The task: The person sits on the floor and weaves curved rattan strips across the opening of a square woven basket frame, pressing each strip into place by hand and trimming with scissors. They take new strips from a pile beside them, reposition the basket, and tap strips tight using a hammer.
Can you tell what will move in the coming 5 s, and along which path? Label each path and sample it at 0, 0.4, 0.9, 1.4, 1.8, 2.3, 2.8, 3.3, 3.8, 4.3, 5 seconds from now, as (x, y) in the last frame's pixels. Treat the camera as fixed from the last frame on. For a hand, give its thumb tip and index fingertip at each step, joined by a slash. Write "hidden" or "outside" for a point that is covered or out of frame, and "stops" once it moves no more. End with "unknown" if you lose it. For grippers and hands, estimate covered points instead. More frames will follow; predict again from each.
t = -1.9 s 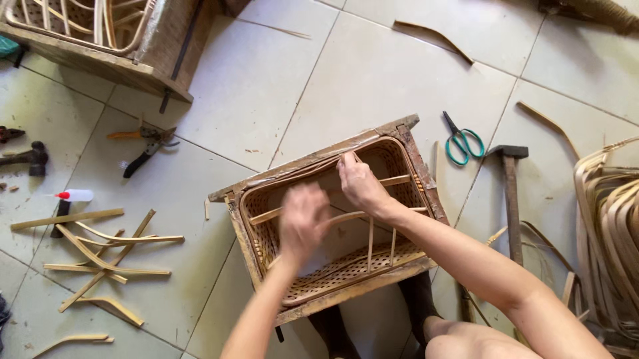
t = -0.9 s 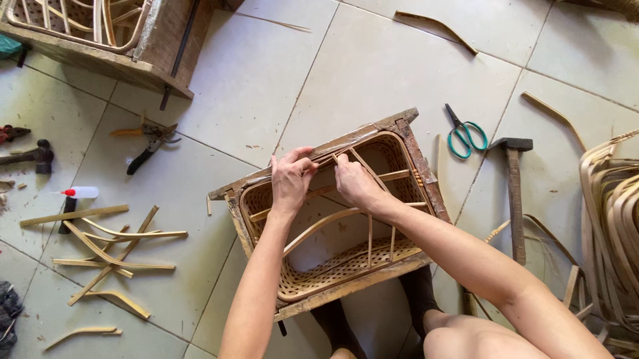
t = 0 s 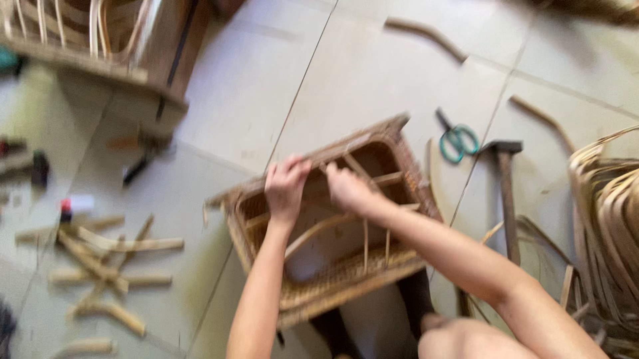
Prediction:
long wooden-handled hammer: (506, 187) (506, 187) (506, 187) (506, 187) (506, 187) (506, 187) (506, 187) (513, 177) (343, 180) (307, 187) (379, 165)
curved rattan strip: (362, 214) (385, 205) stops
curved rattan strip: (429, 34) (429, 34) (420, 36) (366, 169) (340, 225) (342, 223) (336, 220) stops
left hand: (307, 169)/(307, 164) (281, 186)/(286, 175) (287, 187)/(282, 180) (289, 182)/(286, 177) (291, 180)/(286, 175) (291, 179)/(286, 174) (281, 185)/(282, 178) (255, 202)/(260, 186) (254, 205)/(260, 186) (257, 202)/(263, 185) (275, 188)/(284, 176)
right hand: (337, 183)/(337, 179) (433, 68)/(435, 58) (445, 54)/(449, 55) (360, 129)/(353, 121) (320, 174)/(320, 178) (310, 185)/(315, 183) (323, 199)/(318, 178) (498, 181)/(513, 168) (366, 192)/(349, 167) (341, 195)/(322, 167) (397, 183)/(387, 151)

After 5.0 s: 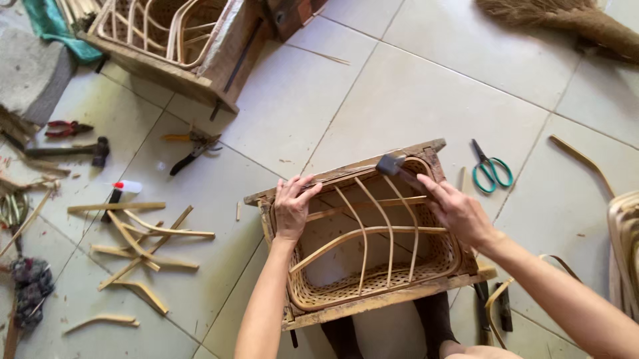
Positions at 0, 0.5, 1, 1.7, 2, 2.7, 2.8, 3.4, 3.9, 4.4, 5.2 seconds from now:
long wooden-handled hammer: (414, 182) (417, 176) (360, 192) (474, 191) (511, 186) (514, 203) (514, 203) (514, 203) (514, 203) (514, 203) (517, 210)
curved rattan strip: (462, 184) (462, 184) (462, 184) (462, 184) (462, 184) (484, 213) (466, 217) (343, 243) (336, 245) (339, 241) (338, 240)
left hand: (308, 194)/(319, 184) (302, 194)/(308, 186) (301, 194)/(309, 188) (298, 193)/(306, 186) (296, 197)/(299, 189) (303, 195)/(303, 189) (303, 193)/(303, 188) (307, 194)/(307, 188) (306, 193)/(303, 189) (306, 194)/(303, 190) (298, 292)/(279, 263)
right hand: (428, 204)/(421, 172) (430, 200)/(424, 171) (385, 209)/(368, 182) (478, 217)/(483, 190) (504, 209)/(519, 189) (465, 166)/(466, 157) (470, 144)/(473, 134) (338, 181)/(333, 188) (317, 194)/(322, 197) (314, 198)/(319, 200) (498, 214)/(524, 200)

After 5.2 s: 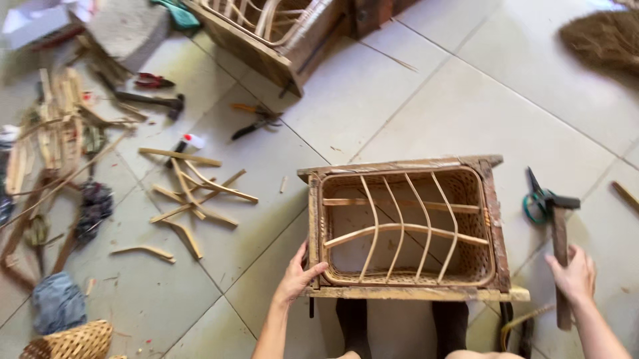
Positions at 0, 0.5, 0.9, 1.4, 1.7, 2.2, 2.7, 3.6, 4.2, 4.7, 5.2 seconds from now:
long wooden-handled hammer: (560, 244) (578, 224) (359, 280) (378, 292) (412, 301) (448, 302) (531, 313) (524, 215) (537, 224) (529, 214) (529, 214)
small pile of rattan strips: (195, 189) (195, 189) (195, 189) (195, 189) (195, 189) (195, 189) (195, 189) (195, 189) (195, 189) (195, 189) (198, 165)
left hand: (326, 267)/(312, 238) (312, 248)/(310, 235) (302, 244)/(314, 235) (315, 262)/(311, 242) (346, 296)/(351, 278) (343, 298)/(365, 281) (338, 300)/(364, 280) (341, 296)/(361, 281) (367, 235)/(365, 211) (195, 235)/(179, 245) (250, 163)/(230, 151)
right hand: (538, 245)/(570, 236) (562, 231)/(559, 231) (391, 292)/(372, 265) (413, 307)/(391, 279) (476, 356)/(442, 311) (489, 346)/(467, 296) (555, 353)/(555, 318) (528, 240)/(541, 215) (533, 242)/(548, 228) unknown

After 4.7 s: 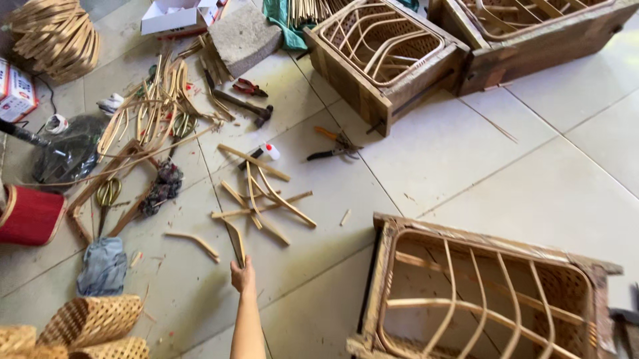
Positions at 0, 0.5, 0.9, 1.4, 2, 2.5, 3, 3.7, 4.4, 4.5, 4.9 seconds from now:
woven basket in wooden frame: (484, 299) (484, 299) (404, 261) (302, 242) stops
woven basket in wooden frame: (384, 60) (384, 60) (384, 60) (384, 60) (387, 47) (382, 49) (404, 84) (464, 141) (472, 165) (478, 167) (483, 166)
curved rattan strip: (549, 314) (549, 314) (459, 261) (305, 260) stops
curved rattan strip: (484, 304) (484, 304) (402, 262) (274, 248) stops
curved rattan strip: (453, 299) (453, 299) (377, 258) (256, 240) stops
small pile of rattan strips: (262, 194) (270, 174) stops
bunch of curved rattan strips: hidden hidden hidden hidden (387, 41) (386, 37) (405, 74) (462, 128) (473, 152) (479, 152) (483, 154)
left hand: (249, 242)/(231, 247) (329, 190)/(310, 172) (321, 248)/(304, 224) (351, 250)/(344, 223) (397, 122)/(404, 94) (377, 101)/(386, 77) (409, 146)/(405, 126) (432, 168)/(426, 137) (409, 168)/(375, 155) (416, 169)/(380, 153) (394, 223)/(378, 174)

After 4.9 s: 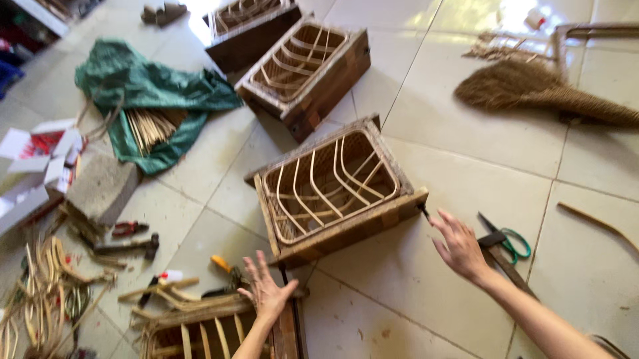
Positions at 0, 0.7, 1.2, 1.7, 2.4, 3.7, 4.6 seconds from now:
woven basket in wooden frame: (334, 194) (334, 194) (342, 185) (378, 161) (386, 208) (412, 327) (400, 325)
long wooden-handled hammer: (506, 267) (506, 267) (506, 267) (506, 267) (591, 308) (598, 303) (598, 303)
bunch of curved rattan strips: (327, 186) (327, 186) (335, 178) (372, 152) (377, 195) (406, 318) (408, 312)
left hand: (297, 280)/(259, 249) (234, 300)/(201, 282) (313, 275)/(309, 266) (360, 241)/(367, 208) (381, 265)/(385, 239) outside outside
right hand: (433, 241)/(430, 219) (394, 246)/(385, 229) (365, 220)/(385, 190) (499, 291)/(488, 260) (593, 347)/(577, 317) outside (359, 347)/(372, 344)

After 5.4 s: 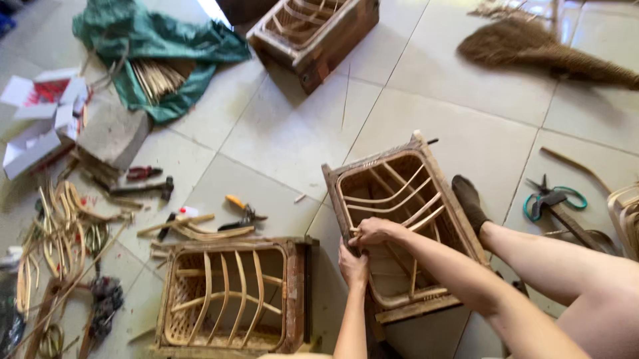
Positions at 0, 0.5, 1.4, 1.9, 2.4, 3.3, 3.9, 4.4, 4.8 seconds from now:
bunch of curved rattan strips: (399, 219) (416, 201) (396, 188) (449, 190) (440, 191) (419, 207) (330, 231) (317, 218) (198, 211)
left hand: (366, 243)/(338, 231) (366, 248)/(340, 235) (364, 248)/(340, 235) (362, 249)/(340, 237) (365, 249)/(341, 238) (378, 234)/(348, 220) (345, 223)/(345, 216) (320, 227)/(321, 220) (368, 245)/(341, 235)
right hand: (344, 247)/(362, 243) (365, 209)/(367, 207) (346, 212)/(343, 211) (387, 177)/(391, 175) (379, 181)/(380, 172) (370, 182)/(377, 176) (353, 233)/(341, 196) (352, 229)/(345, 220) (238, 216)/(241, 202)

